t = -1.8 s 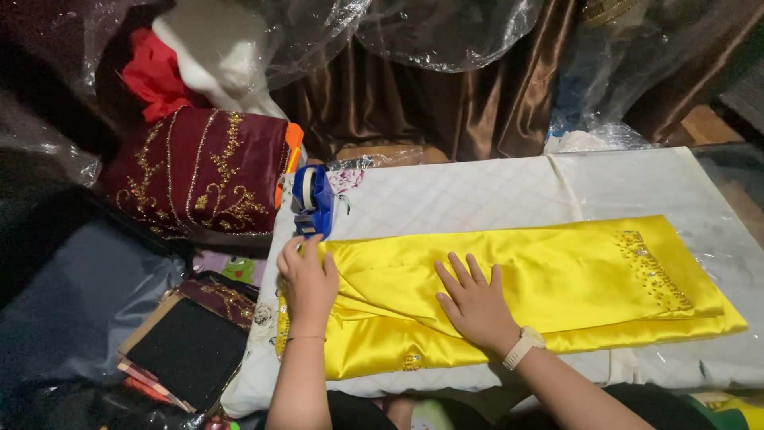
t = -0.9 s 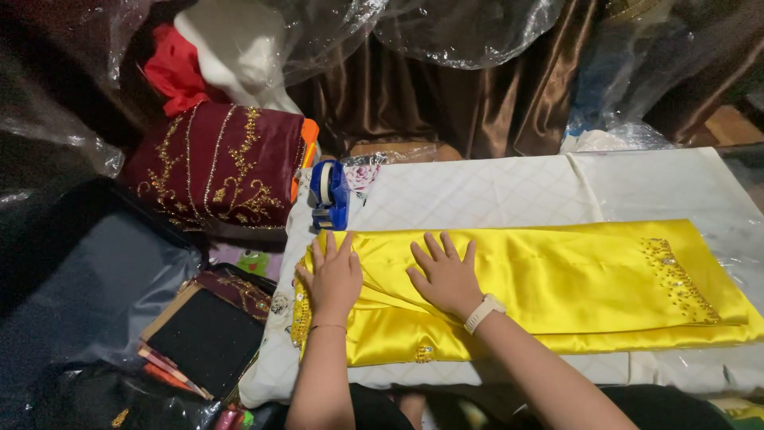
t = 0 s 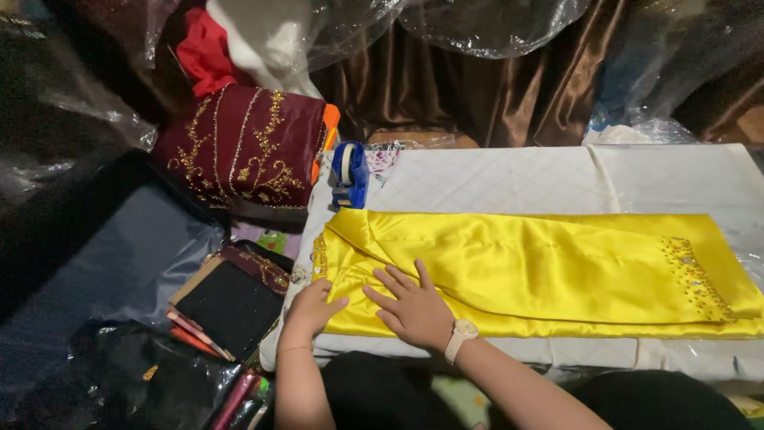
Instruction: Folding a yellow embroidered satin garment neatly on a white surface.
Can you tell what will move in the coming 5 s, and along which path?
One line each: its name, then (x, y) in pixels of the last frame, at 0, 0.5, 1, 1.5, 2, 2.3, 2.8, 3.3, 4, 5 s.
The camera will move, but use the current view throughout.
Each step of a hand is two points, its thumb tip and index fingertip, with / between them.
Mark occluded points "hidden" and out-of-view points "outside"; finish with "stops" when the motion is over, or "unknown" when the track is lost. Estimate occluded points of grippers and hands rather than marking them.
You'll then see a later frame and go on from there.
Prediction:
yellow embroidered satin garment: (525, 275) (521, 277) (533, 278) (520, 277) (519, 274) (513, 275) (514, 278) (509, 280) (520, 282) (503, 259)
left hand: (348, 306)/(332, 290) (427, 289)/(425, 253) (478, 280)/(464, 248) (523, 279)/(510, 247) (551, 280)/(545, 251) (556, 281)/(547, 248) (555, 277)/(545, 247) (615, 326)/(638, 292) (592, 288)/(585, 256) (375, 256)/(365, 233)
right hand: (381, 313)/(365, 290) (463, 305)/(452, 268) (578, 320)/(560, 279) (630, 308)/(618, 266) (550, 264)/(543, 243) (592, 244)/(596, 227) (651, 315)/(639, 306) (666, 315)/(666, 305) (652, 287)/(663, 289) (542, 312)/(534, 260)

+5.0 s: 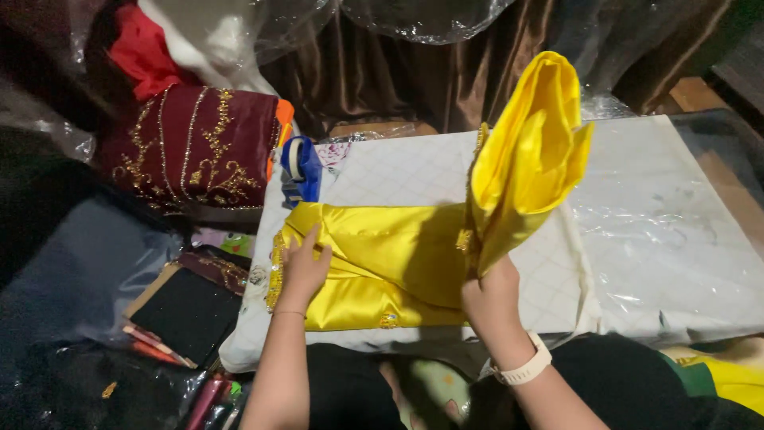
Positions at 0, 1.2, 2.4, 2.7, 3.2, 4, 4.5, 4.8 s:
yellow embroidered satin garment: (448, 239) (370, 259) (371, 261) (371, 261) (373, 261) (378, 279) (455, 269) (448, 259)
left hand: (327, 247)/(317, 225) (295, 248)/(289, 246) (355, 238)/(343, 219) (354, 238)/(343, 218) (355, 235)/(358, 223) (294, 263)/(332, 231) (369, 196)/(397, 189) (373, 190)/(390, 192)
right hand: (481, 285)/(472, 237) (348, 311)/(331, 273) (365, 243)/(366, 226) (383, 254)/(384, 235) (436, 246)/(466, 237) (459, 350)/(412, 298) (424, 377)/(404, 344) (436, 341)/(421, 319)

